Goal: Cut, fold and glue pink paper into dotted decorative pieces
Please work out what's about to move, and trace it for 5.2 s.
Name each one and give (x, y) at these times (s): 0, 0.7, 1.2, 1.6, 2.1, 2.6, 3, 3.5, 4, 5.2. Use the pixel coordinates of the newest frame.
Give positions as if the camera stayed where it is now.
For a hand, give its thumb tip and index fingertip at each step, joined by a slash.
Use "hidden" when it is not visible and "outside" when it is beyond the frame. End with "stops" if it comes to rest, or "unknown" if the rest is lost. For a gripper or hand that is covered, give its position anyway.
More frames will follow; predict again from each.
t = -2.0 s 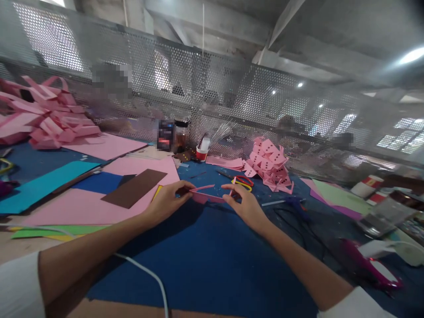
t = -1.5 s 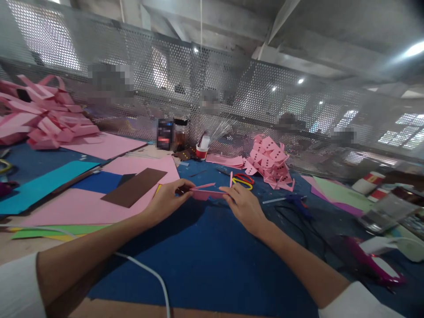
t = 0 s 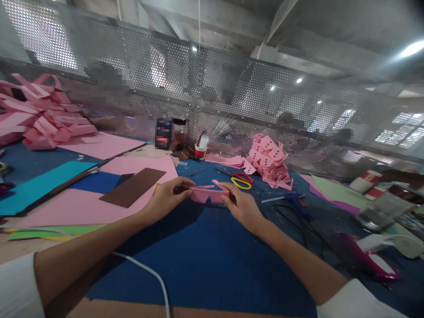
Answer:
notched pink paper cutout: (209, 195) (206, 194) (205, 185) (202, 184) (201, 183) (202, 183) (201, 186) (203, 191) stops
blue hot glue gun: (294, 198) (294, 198) (293, 199) (293, 199) (304, 193) (257, 177) (243, 200) (234, 205) stops
left hand: (194, 190)/(196, 186) (194, 189)/(194, 190) (192, 184)/(192, 182) (190, 182)/(189, 182) (187, 182)/(189, 182) (188, 182)/(188, 185) (189, 183)/(190, 186) (191, 186)/(193, 189) stops
right hand: (224, 197)/(219, 185) (222, 198)/(219, 185) (280, 188)/(281, 186) (298, 205)/(299, 198) (305, 197)/(308, 195) (248, 188)/(246, 188) (235, 208)/(234, 207) (229, 212)/(234, 217) stops

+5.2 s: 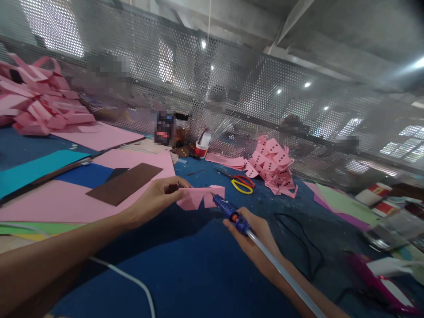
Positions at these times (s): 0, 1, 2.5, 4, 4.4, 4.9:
notched pink paper cutout: (202, 197) (202, 197) (202, 197) (187, 179) (187, 182) (188, 184)
left hand: (190, 190)/(190, 192) (191, 190)/(191, 193) (189, 191)/(190, 192) (174, 175)/(175, 177) (175, 178)/(177, 179) (176, 179)/(177, 181)
right hand: (227, 220)/(235, 226) (234, 227)/(237, 226) (236, 225)/(237, 225) (226, 226)/(235, 240) (227, 230)/(235, 241) (226, 230)/(233, 240)

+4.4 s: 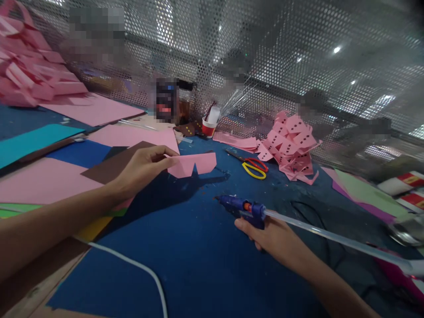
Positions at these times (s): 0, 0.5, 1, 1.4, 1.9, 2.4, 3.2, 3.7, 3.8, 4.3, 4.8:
notched pink paper cutout: (193, 164) (194, 166) (195, 167) (198, 172) (203, 181) (204, 182) (204, 182) stops
blue hot glue gun: (244, 208) (242, 208) (244, 207) (254, 205) (250, 208) (249, 208) (247, 208) stops
left hand: (179, 159)/(181, 160) (180, 160)/(181, 163) (181, 161)/(183, 163) (182, 166)/(184, 167) (187, 171)/(189, 176) stops
right hand: (239, 219)/(246, 230) (238, 219)/(244, 229) (238, 218)/(243, 226) (240, 213)/(246, 222) (241, 212)/(247, 219) (241, 211)/(248, 221) (240, 212)/(245, 219) (239, 213)/(245, 219) (238, 212)/(244, 219) (239, 213)/(247, 221) (239, 214)/(250, 223)

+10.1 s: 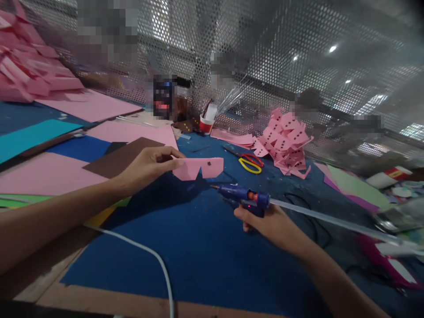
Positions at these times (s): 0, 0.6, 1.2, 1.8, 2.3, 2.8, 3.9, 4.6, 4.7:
blue hot glue gun: (246, 197) (243, 207) (248, 203) (250, 198) (246, 200) stops
right hand: (237, 210)/(240, 217) (242, 223)/(247, 231) (243, 217)/(248, 224) (241, 206)/(252, 211) (241, 208)/(245, 207) stops

